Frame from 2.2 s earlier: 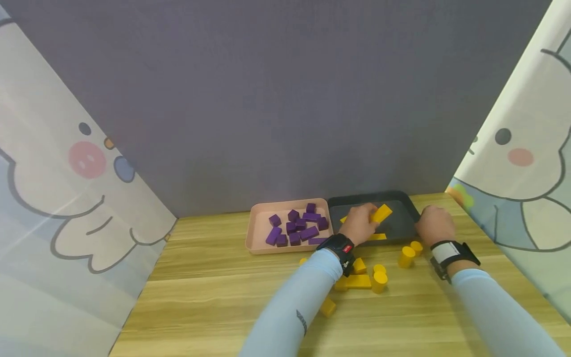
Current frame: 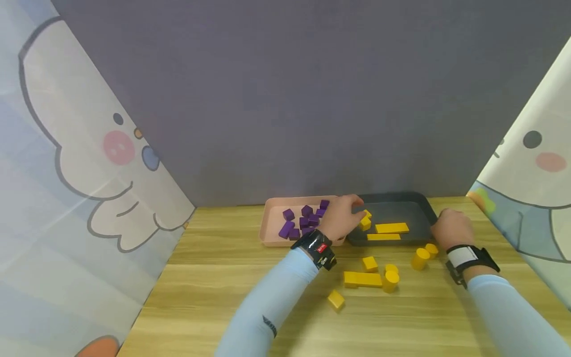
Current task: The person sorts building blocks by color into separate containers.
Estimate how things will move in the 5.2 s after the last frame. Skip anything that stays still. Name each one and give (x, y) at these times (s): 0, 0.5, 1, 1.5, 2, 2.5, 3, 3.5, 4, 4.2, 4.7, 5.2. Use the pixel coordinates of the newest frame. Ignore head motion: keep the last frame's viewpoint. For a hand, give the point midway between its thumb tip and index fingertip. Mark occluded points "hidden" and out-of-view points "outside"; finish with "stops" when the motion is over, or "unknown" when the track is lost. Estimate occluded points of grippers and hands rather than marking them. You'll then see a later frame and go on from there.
small yellow cylinder: hidden (318, 259) (318, 259) (318, 260) (318, 262) (317, 263) (321, 251) (348, 212) (365, 196) (373, 200) (381, 208) (380, 214)

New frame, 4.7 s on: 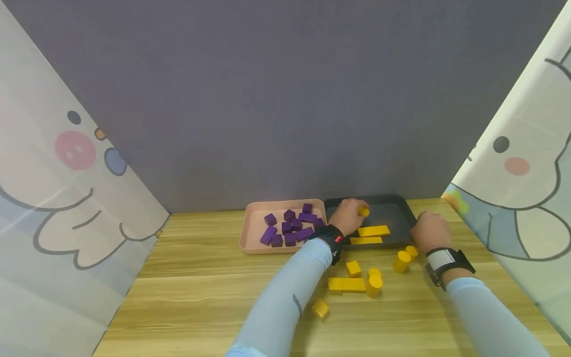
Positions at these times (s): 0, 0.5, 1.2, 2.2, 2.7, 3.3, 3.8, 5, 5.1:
yellow cube: (320, 309) (320, 309) (320, 309) (320, 309) (320, 309) (320, 309) (321, 310) (316, 241) (321, 233)
left hand: (370, 214) (367, 219) (364, 218) (339, 254) (342, 304) (337, 325) (327, 324) (325, 249) (330, 239)

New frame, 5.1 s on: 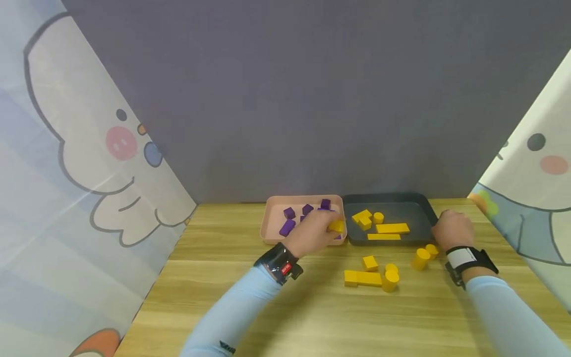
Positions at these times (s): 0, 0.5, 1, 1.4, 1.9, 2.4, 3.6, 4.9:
yellow cube: (336, 226) (368, 201) (388, 204) (391, 212) (393, 214) (396, 211) stops
left hand: (345, 231) (377, 204) (395, 206) (398, 213) (398, 216) (396, 216) (368, 237) (358, 245)

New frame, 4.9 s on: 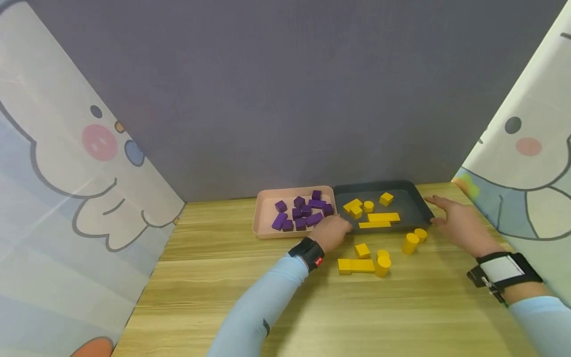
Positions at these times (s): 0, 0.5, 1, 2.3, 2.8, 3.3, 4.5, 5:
short yellow cylinder: (420, 235) hidden hidden (415, 199) (411, 204) (411, 209) stops
right hand: (435, 210) (422, 238) (421, 249) (419, 203) (416, 208) (416, 209) (412, 223) (404, 244)

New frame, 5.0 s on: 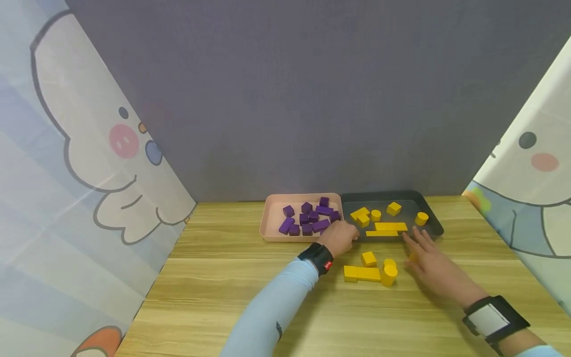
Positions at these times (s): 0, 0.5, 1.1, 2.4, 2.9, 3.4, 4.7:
tall yellow cylinder: (414, 258) (417, 263) (419, 265) (411, 200) (408, 200) (408, 202) (414, 202)
right hand: (410, 251) (420, 262) (422, 272) (416, 203) (413, 202) (414, 202) (405, 236)

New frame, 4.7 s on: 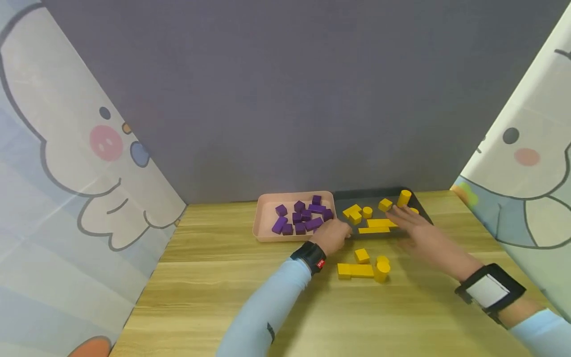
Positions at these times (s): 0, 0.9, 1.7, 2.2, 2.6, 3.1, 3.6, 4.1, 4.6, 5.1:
small yellow cylinder: (382, 260) hidden (389, 269) (394, 266) (398, 222) (379, 195) (373, 196) (371, 198) stops
right hand: (398, 232) (383, 271) (386, 278) (394, 274) (397, 228) (381, 199) (377, 199) (375, 200) (374, 199) (378, 203)

